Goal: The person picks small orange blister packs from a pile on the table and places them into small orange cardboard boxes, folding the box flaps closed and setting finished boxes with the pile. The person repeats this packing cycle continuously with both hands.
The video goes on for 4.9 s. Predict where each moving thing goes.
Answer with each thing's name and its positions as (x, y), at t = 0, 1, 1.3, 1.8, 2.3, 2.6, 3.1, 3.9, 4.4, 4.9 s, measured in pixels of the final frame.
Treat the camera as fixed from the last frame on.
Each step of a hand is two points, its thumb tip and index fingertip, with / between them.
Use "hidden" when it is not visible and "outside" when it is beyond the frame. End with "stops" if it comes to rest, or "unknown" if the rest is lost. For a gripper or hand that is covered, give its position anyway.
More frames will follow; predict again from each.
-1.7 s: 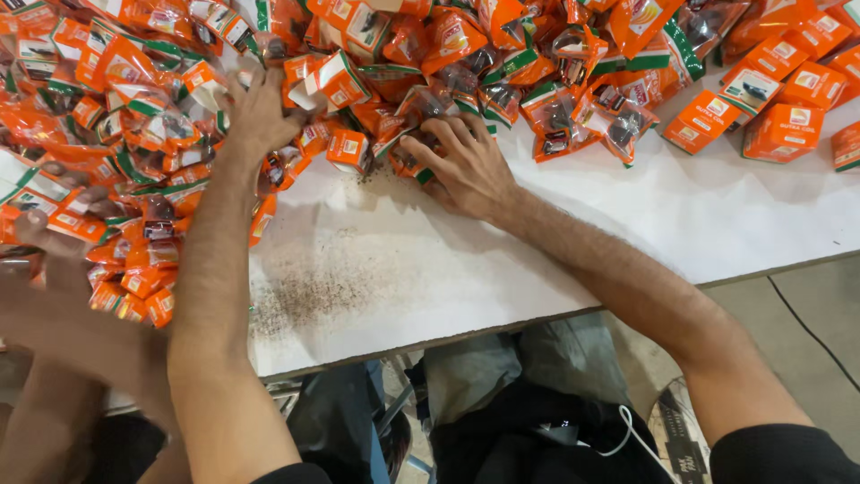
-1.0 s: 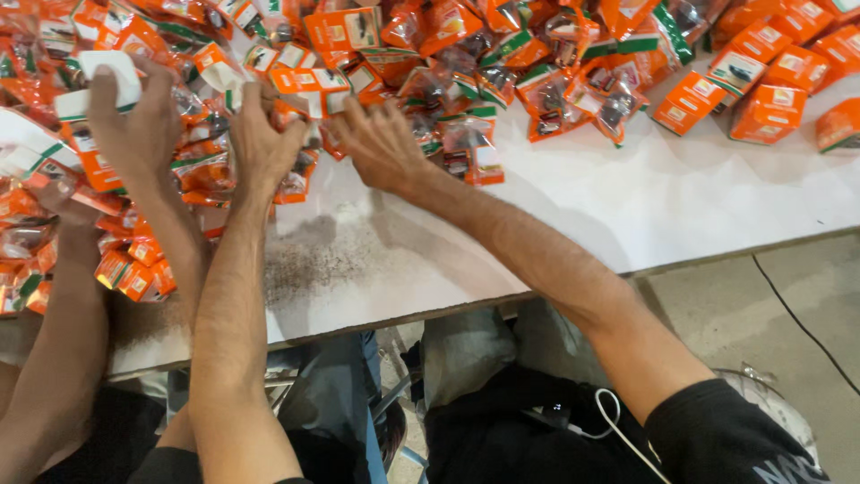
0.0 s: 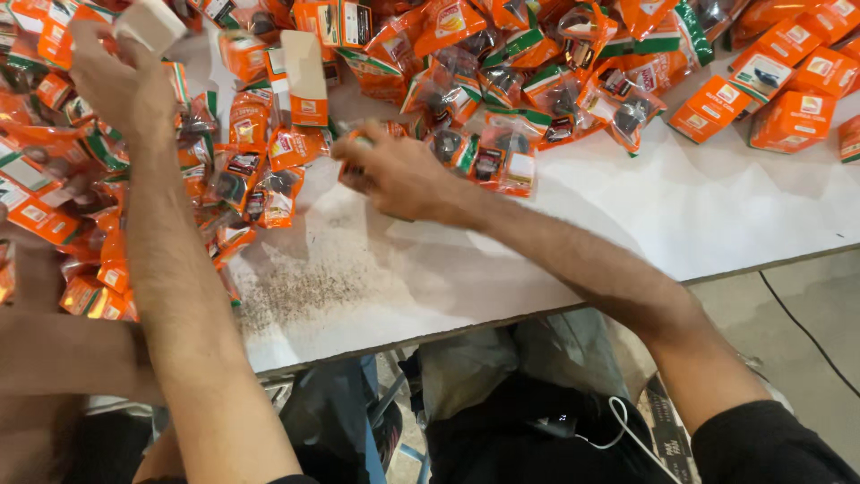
small orange cardboard box: (355, 151) (518, 228) (665, 115) hidden hidden hidden hidden hidden hidden hidden
small orange cardboard box: (148, 30) (472, 194) (709, 55) hidden hidden hidden hidden hidden hidden hidden
small orange cardboard box: (306, 97) (306, 97) (306, 97) (282, 57) (565, 188) (567, 191) (543, 219) (517, 212) (527, 214) (531, 211)
orange and green blister pack: (508, 151) (508, 151) (508, 151) (508, 151) (508, 151) (508, 134) (535, 212) (508, 202) hidden hidden
left hand: (118, 18)/(106, 27) (435, 156)/(440, 133) (403, 162)/(380, 123) (304, 78)/(260, 45) (523, 164)/(508, 122) (514, 165)/(510, 132) (525, 231)/(533, 210) (516, 195)/(518, 173) (506, 207)/(521, 182) (523, 229)/(517, 224)
right hand: (350, 183)/(341, 158) (498, 150)/(447, 163) (631, 115)/(672, 71) (698, 53)/(740, 13) (543, 213)/(576, 152) (551, 222)/(575, 172) (523, 241)/(532, 194) (529, 250)/(537, 195) (528, 234)/(538, 209) (518, 230)/(543, 186)

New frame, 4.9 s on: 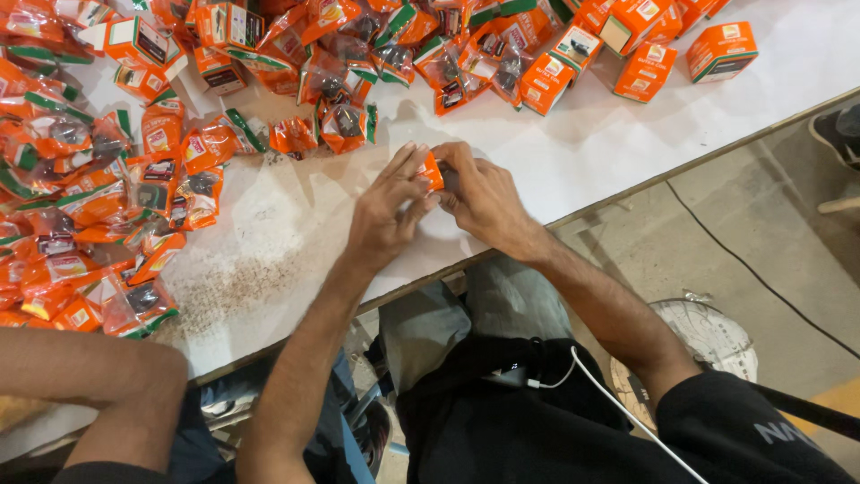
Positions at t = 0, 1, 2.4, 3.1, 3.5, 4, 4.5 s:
small orange cardboard box: (226, 26) (380, 98) (436, 170) (418, 174) (421, 171) (416, 169) hidden
orange and green blister pack: (347, 125) hidden (422, 160) (412, 159) hidden hidden hidden
left hand: (429, 193)/(422, 188) (369, 113)/(345, 64) (419, 168)/(409, 154) (396, 158)/(399, 157) (420, 191)/(414, 166) (407, 187)/(405, 165) unknown
right hand: (427, 196)/(438, 149) (431, 142)/(410, 118) (427, 199)/(427, 152) (440, 197)/(421, 161) (427, 191)/(441, 155) (442, 189)/(433, 164) (436, 128)/(461, 60)

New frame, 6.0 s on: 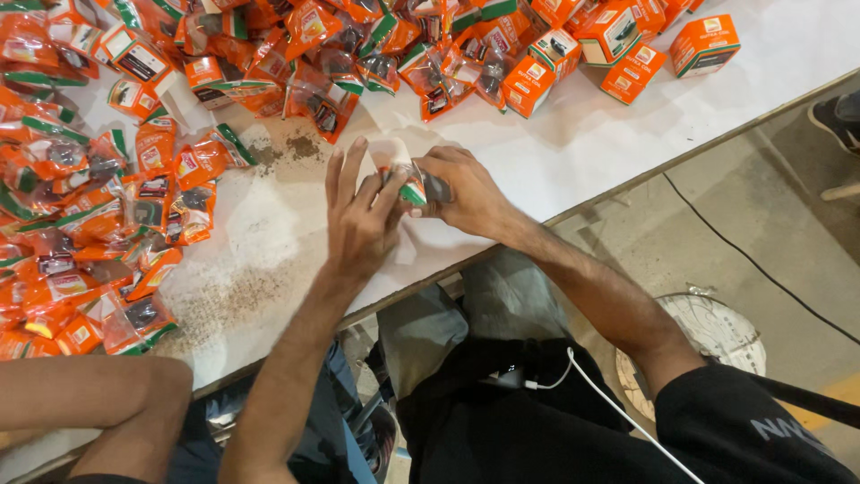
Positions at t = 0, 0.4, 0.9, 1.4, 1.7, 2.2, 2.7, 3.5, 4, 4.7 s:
small orange cardboard box: (422, 187) (404, 184) (402, 187) (408, 180) (411, 179) (415, 175) hidden hidden hidden hidden
orange and green blister pack: (322, 102) (322, 102) (322, 102) (322, 102) (322, 102) (322, 102) (322, 102) (341, 139) (407, 174) (401, 174)
left hand: (409, 199)/(402, 169) (403, 178)/(389, 156) (387, 173)/(386, 175) (407, 199)/(400, 175) (404, 199)/(399, 191) (398, 189)/(394, 150) outside (354, 164)/(338, 145) (420, 194)/(408, 162) (397, 175)/(390, 161)
right hand: (415, 219)/(409, 171) (415, 217)/(413, 162) (421, 205)/(404, 168) (411, 201)/(423, 156) (412, 205)/(416, 161) (440, 177)/(425, 134) (427, 140)/(436, 67) (418, 209)/(416, 157) (415, 208)/(411, 167) (406, 210)/(408, 160)

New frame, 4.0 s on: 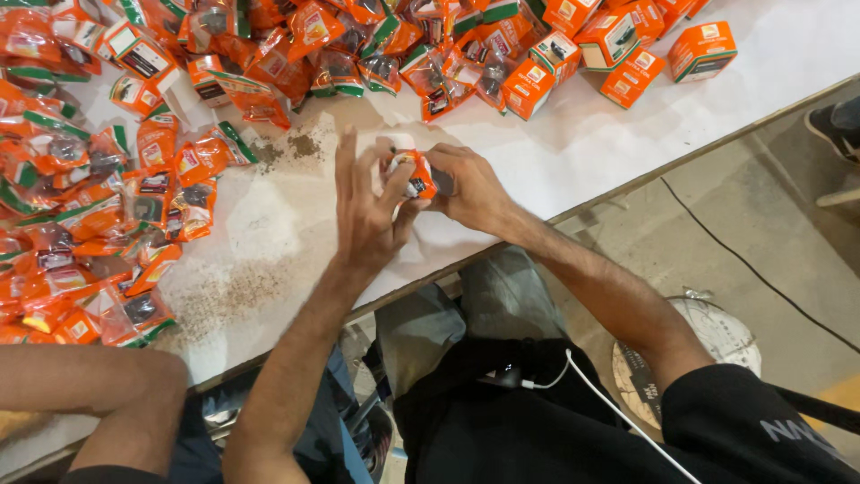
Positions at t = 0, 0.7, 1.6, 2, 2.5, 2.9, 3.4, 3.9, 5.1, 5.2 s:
small orange cardboard box: (427, 179) (411, 180) (401, 184) (412, 181) (410, 181) hidden hidden hidden hidden hidden
small orange cardboard box: (136, 51) (136, 51) (136, 51) (136, 51) (136, 51) (136, 51) (367, 153) (400, 181) (390, 184) (392, 184)
orange and green blister pack: (255, 98) (255, 98) (255, 98) (255, 98) (255, 98) (255, 98) (255, 98) (294, 121) (382, 172) hidden
left hand: (423, 195)/(411, 163) (399, 176)/(393, 162) (397, 171)/(400, 157) (410, 198)/(407, 172) (417, 212)/(409, 198) (179, 81)/(81, 35) (316, 130)/(324, 118) (311, 136)/(300, 115) (386, 168)/(379, 170) (381, 177)/(381, 172)
right hand: (417, 209)/(414, 168) (408, 211)/(411, 161) (431, 204)/(408, 161) (419, 204)/(422, 151) (417, 212)/(406, 151) (444, 105)/(486, 21) (392, 197)/(391, 125) (404, 208)/(402, 156) (404, 207)/(396, 163) (406, 206)/(393, 167)

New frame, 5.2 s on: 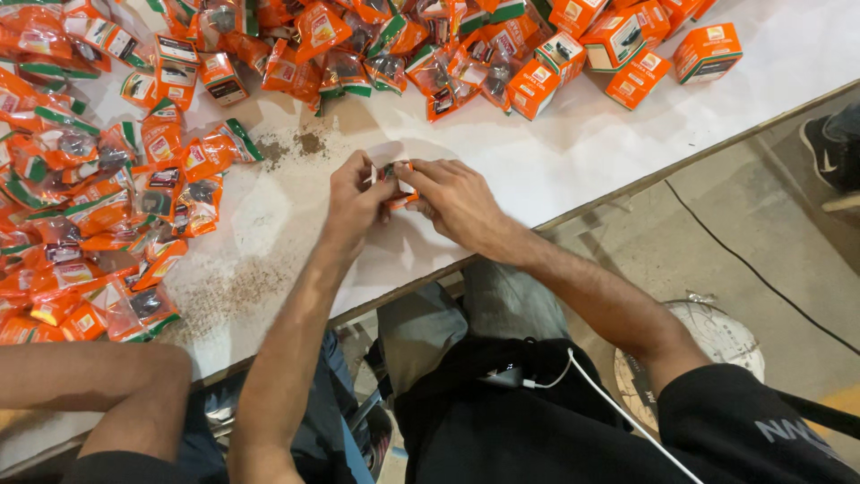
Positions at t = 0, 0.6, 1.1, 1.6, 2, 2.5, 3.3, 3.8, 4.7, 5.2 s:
small orange cardboard box: (398, 184) (404, 181) (404, 186) (409, 183) (409, 184) (493, 35) hidden hidden hidden hidden
small orange cardboard box: (175, 70) (175, 70) (175, 70) (175, 70) (175, 70) (175, 70) (412, 163) (400, 175) (387, 179) (374, 180)
orange and green blister pack: (293, 74) (293, 74) (293, 74) (293, 74) (293, 74) (293, 74) (287, 69) (308, 140) (377, 172) (380, 175)
left hand: (388, 177)/(387, 172) (399, 195)/(397, 171) (399, 192)/(393, 185) (401, 198)/(396, 192) (404, 201)/(400, 194) (273, 116)/(257, 92) (323, 111)/(322, 81) (324, 154)/(306, 125) (387, 168)/(362, 155) (360, 179)/(372, 172)
right hand: (411, 207)/(400, 167) (411, 204)/(419, 165) (408, 206)/(419, 164) (412, 209)/(415, 163) (409, 208)/(407, 158) (462, 100)/(473, 39) (417, 188)/(405, 130) (405, 202)/(397, 150) (394, 209)/(387, 151) (414, 203)/(377, 164)

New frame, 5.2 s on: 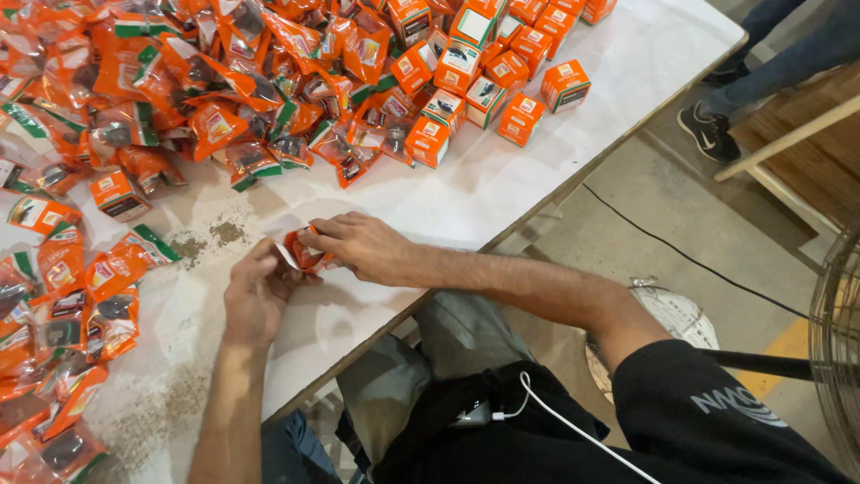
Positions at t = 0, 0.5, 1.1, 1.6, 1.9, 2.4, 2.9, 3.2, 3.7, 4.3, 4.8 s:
small orange cardboard box: (120, 195) (120, 195) (120, 195) (120, 195) (120, 195) (289, 217) (318, 238) (336, 235) (334, 237) (317, 242) (315, 245)
orange and green blister pack: (132, 262) (132, 262) (132, 262) (132, 262) (132, 262) (132, 262) (211, 257) (263, 258) (300, 243) stops
orange and green blister pack: (152, 168) (152, 168) (152, 168) (152, 168) (152, 168) (177, 174) (187, 186) stops
left hand: (288, 255)/(298, 245) (318, 263)/(311, 240) (321, 269)/(319, 256) (305, 265)/(292, 248) (143, 188)/(100, 165) (310, 238)/(260, 208) (250, 257)/(208, 242) (299, 253)/(261, 252) (313, 240)/(306, 230) (311, 232)/(298, 216) (306, 236)/(305, 237)
right hand: (349, 264)/(302, 236) (334, 265)/(327, 234) (328, 271)/(305, 225) (384, 118)/(378, 49) (350, 230)/(312, 196) (320, 251)/(304, 191) (343, 262)/(322, 213) (340, 263)/(320, 217) (336, 265)/(317, 216) (335, 262)/(319, 216) (338, 260)/(314, 234)

